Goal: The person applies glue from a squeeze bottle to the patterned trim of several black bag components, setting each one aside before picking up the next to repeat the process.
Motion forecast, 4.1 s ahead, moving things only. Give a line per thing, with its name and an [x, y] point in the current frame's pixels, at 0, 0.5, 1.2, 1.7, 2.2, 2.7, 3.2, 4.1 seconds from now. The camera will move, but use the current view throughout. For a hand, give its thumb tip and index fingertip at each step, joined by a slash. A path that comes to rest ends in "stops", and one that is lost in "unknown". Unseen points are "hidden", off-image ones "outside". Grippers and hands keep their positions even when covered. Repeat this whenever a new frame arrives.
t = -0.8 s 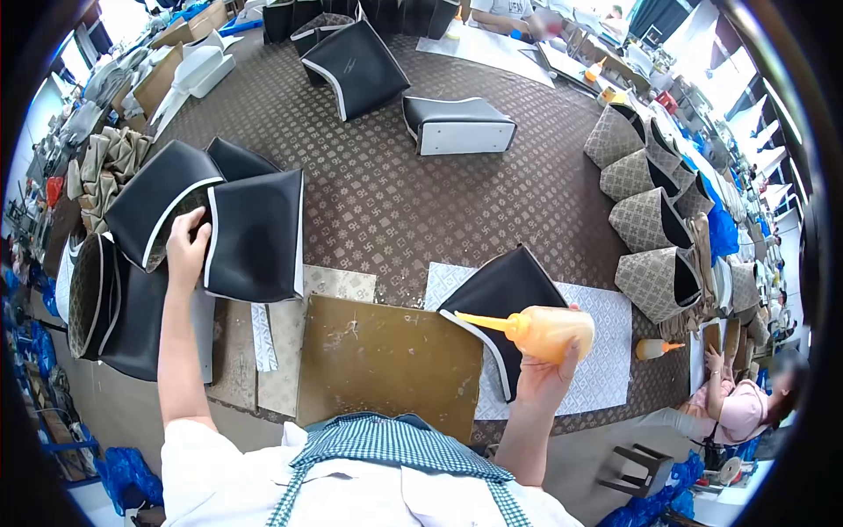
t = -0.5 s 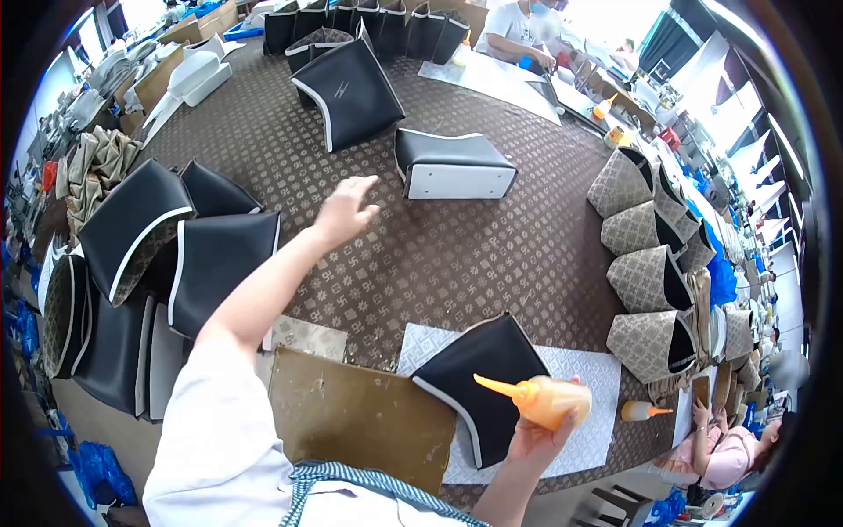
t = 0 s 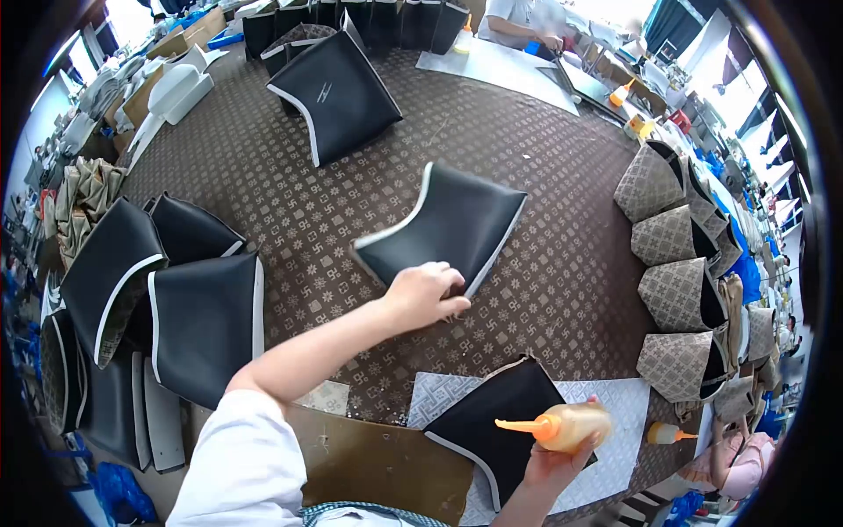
orange glue squeeze bottle: [572, 427] [562, 437] outside outside outside outside outside outside
black bag component with white edging and patterned trim: [448, 231] [437, 287] outside outside outside outside outside outside
left hand: [463, 307]/[456, 284] [375, 339]/[361, 320] [296, 449]/[320, 450] outside/[355, 524] outside outside/[350, 525] outside outside
right hand: [602, 435]/[595, 401] [592, 446]/[589, 412] outside/[622, 519] outside outside outside outside outside

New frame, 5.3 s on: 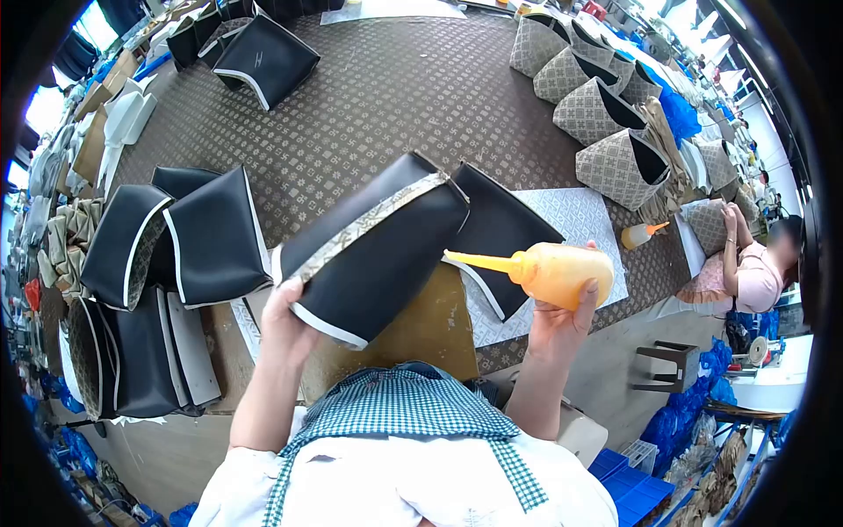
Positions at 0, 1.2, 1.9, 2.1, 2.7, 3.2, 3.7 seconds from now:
orange glue squeeze bottle: [564, 275] [539, 251] [503, 285] [486, 303] [485, 310] [551, 267] [514, 215]
black bag component with white edging and patterned trim: [374, 246] hidden [396, 271] [396, 270] [411, 260] [258, 187] [162, 244]
right hand: [596, 284]/[590, 248] [558, 254]/[578, 228] [522, 290]/[542, 253] [505, 310]/[532, 260] [509, 320]/[539, 264] [583, 284]/[584, 235] [545, 219]/[533, 189]

